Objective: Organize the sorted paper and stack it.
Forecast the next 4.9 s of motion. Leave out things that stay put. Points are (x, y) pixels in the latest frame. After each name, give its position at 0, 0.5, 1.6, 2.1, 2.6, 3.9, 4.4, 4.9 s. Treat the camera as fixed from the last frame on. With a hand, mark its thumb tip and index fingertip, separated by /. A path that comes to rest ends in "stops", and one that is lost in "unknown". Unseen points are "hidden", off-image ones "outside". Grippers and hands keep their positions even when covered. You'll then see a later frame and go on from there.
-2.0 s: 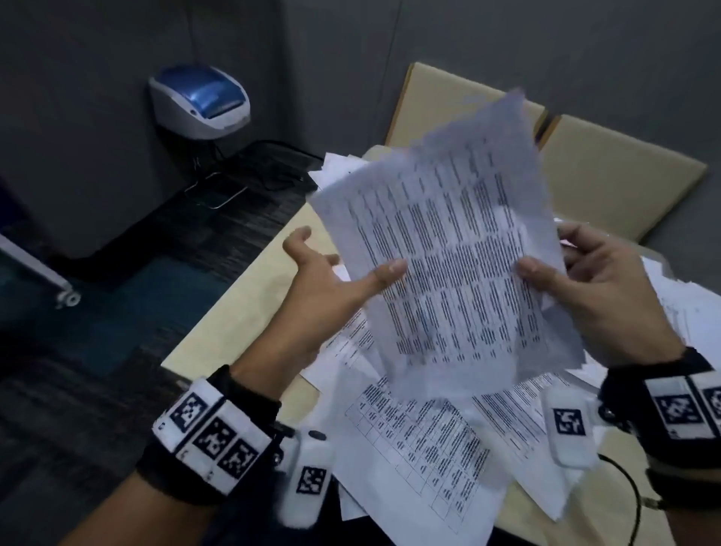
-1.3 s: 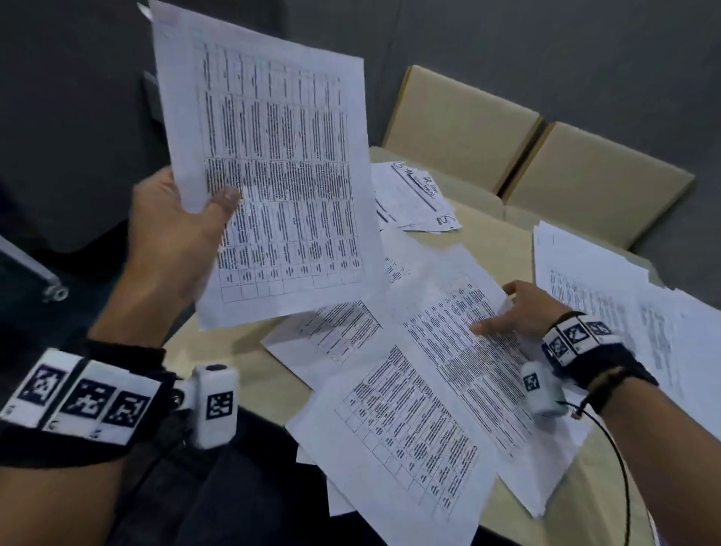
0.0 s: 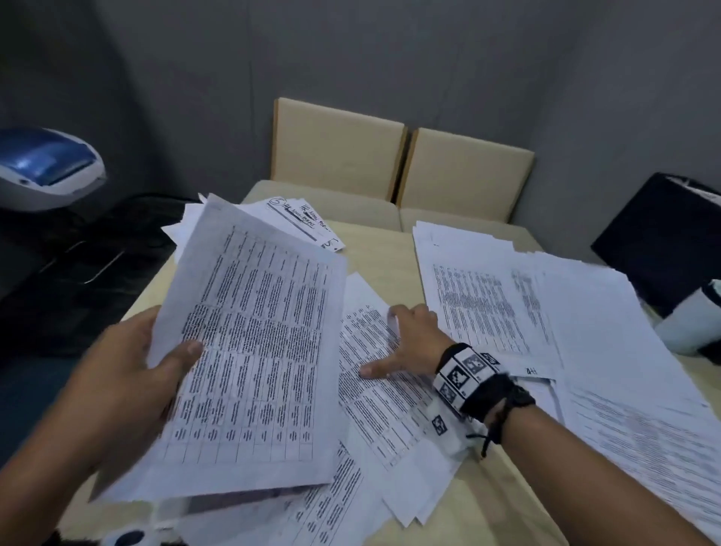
printed table sheet: (250, 355) (263, 341) (466, 348) (538, 400) (619, 459) stops
bunch of table sheets marked HR: (383, 388) (393, 389) (406, 361) (406, 361) (406, 361) (359, 347) (349, 364) (340, 381)
left hand: (201, 340)/(210, 329) (216, 336)/(225, 322) (334, 403)/(323, 372) (343, 379)/(289, 294) (335, 374)/(292, 324) (280, 337)/(291, 310) unknown
right hand: (360, 376)/(390, 318) (379, 315)/(389, 303) (540, 353)/(530, 321) unknown

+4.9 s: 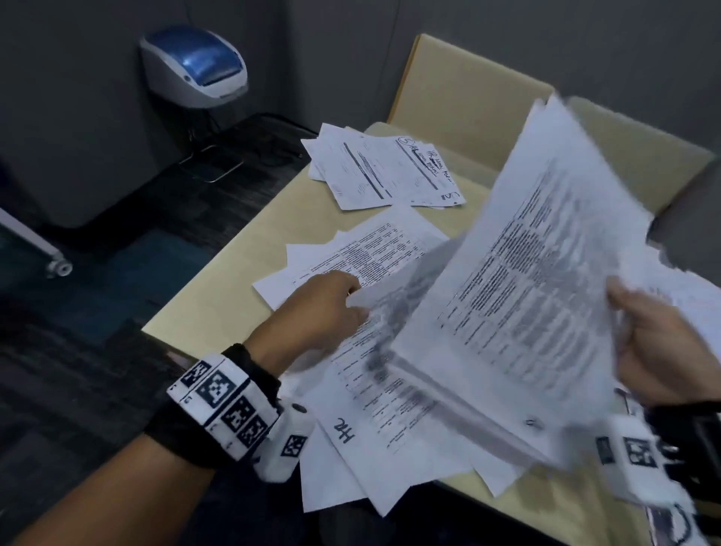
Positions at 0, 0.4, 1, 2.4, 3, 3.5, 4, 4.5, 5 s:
bunch of table sheets marked HR: (445, 326) (433, 335) (405, 312) (465, 241) (503, 201) (604, 314) outside (609, 308) (623, 300)
HR admin form: hidden hidden hidden (379, 333) (379, 333) (379, 333) (379, 333) (379, 333) (353, 317)

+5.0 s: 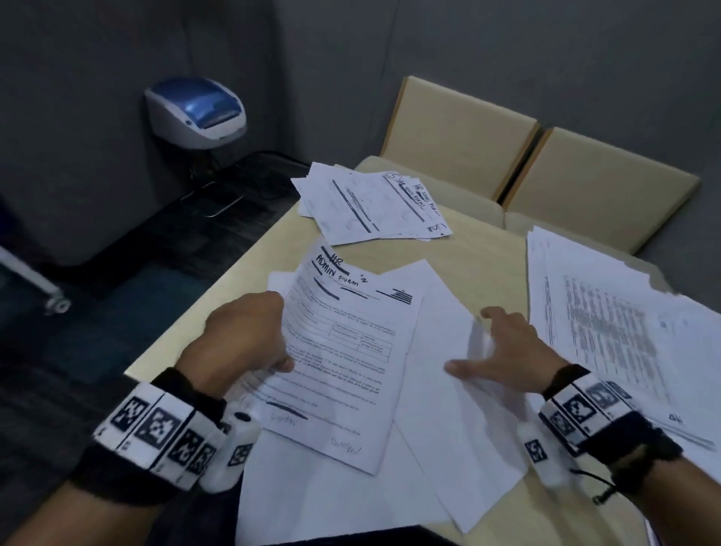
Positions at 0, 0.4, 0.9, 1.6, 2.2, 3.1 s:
HR admin form: (336, 355) (232, 250) (225, 200) (385, 198) (359, 224) (359, 224)
blank white sheet: (456, 394) (486, 343) (413, 377) (349, 350) (351, 381) (458, 443)
blank white sheet: (327, 490) (327, 490) (327, 490) (327, 490) (362, 466) (411, 433)
left hand: (294, 363)/(275, 323) (196, 235)/(195, 229) (174, 234)/(176, 215) (332, 189)/(324, 185) (308, 311)/(275, 283) (424, 476)/(392, 356)
right hand: (448, 369)/(483, 315) (519, 322)/(521, 329) (452, 404)/(457, 389) (440, 422)/(431, 439) (414, 430)/(428, 393) (469, 456)/(502, 421)

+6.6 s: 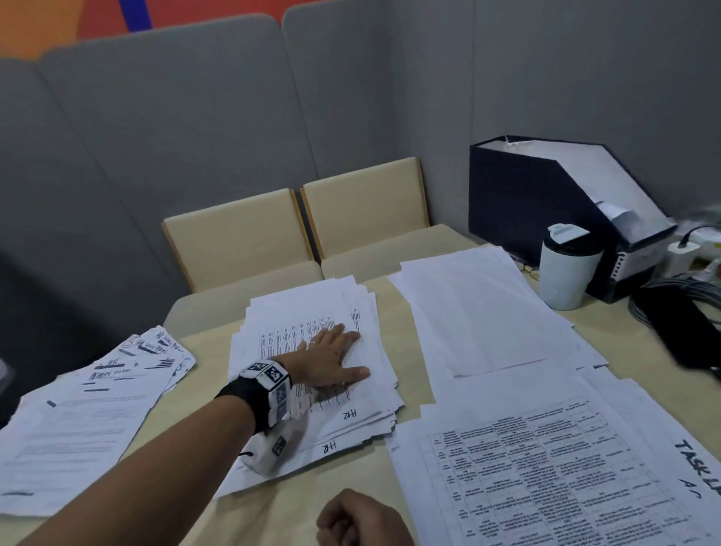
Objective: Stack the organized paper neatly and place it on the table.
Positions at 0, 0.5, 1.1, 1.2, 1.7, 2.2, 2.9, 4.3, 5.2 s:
thick stack of printed table sheets: (313, 377) (285, 378) (258, 365) (250, 364) (244, 369) (166, 352) (58, 389) (44, 413) (69, 394)
left hand: (372, 370)/(356, 332) (260, 372)/(220, 350) (252, 372)/(232, 355) (234, 374)/(232, 359) (228, 381)/(224, 375) (170, 365)/(187, 344) (108, 324)/(93, 299) (107, 338)/(124, 315) (114, 336)/(127, 317)
right hand: (320, 526)/(322, 533) (333, 351)/(338, 347) (310, 340)/(344, 334) (313, 336)/(342, 333) (305, 346)/(343, 329) (269, 329)/(277, 300) (204, 297)/(229, 272) (205, 317)/(213, 295) (226, 317)/(251, 293)

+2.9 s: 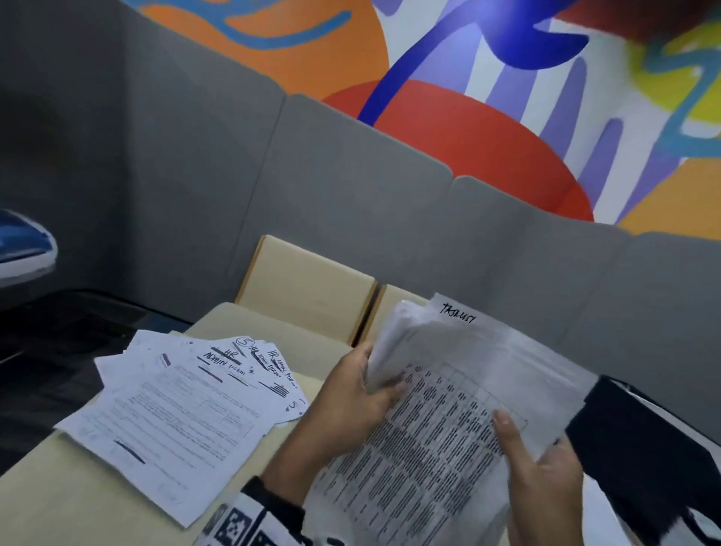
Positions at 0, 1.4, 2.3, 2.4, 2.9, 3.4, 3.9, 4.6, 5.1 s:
thick stack of printed table sheets: (445, 445) (439, 462) (461, 466) (461, 474) (460, 470) (462, 470) (460, 480) (474, 475) (480, 439)
left hand: (412, 378)/(403, 347) (413, 394)/(399, 369) (444, 405)/(421, 381) (447, 396)/(420, 364) (430, 383)/(430, 291) (418, 371)/(431, 324) (484, 381)/(499, 312) (470, 379)/(415, 300) (452, 392)/(432, 369)
right hand: (497, 410)/(512, 398) (513, 437)/(529, 423) (533, 451)/(539, 435) (537, 449)/(547, 424) (512, 456)/(503, 430) (523, 445)/(506, 422) (527, 445)/(511, 429) (535, 448)/(525, 426) (555, 419)/(545, 404)

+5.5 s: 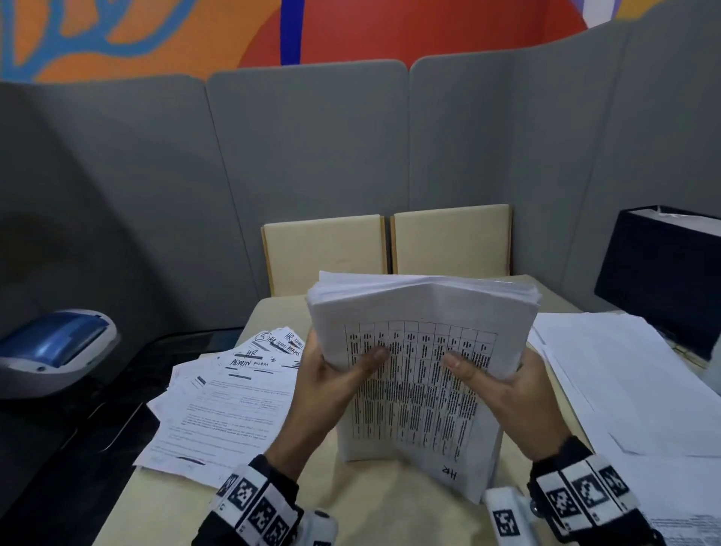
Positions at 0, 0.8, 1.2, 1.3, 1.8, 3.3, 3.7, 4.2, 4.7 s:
thick stack of printed table sheets: (419, 383) (417, 384) (423, 383) (423, 382) (418, 391) (428, 418) (434, 312) (422, 352) (421, 346)
left hand: (379, 351)/(357, 322) (372, 314)/(362, 302) (371, 315)/(376, 308) (376, 313)/(381, 313) (369, 321)/(371, 316) (391, 381)/(392, 373) (393, 318)/(385, 349) (391, 376)/(385, 368) (393, 385)/(385, 375)
right hand: (453, 363)/(458, 337) (472, 314)/(475, 282) (478, 311)/(488, 295) (477, 310)/(488, 299) (459, 344)/(463, 310) (441, 385)/(451, 363) (440, 304)/(458, 292) (433, 380)/(445, 364) (442, 381)/(450, 373)

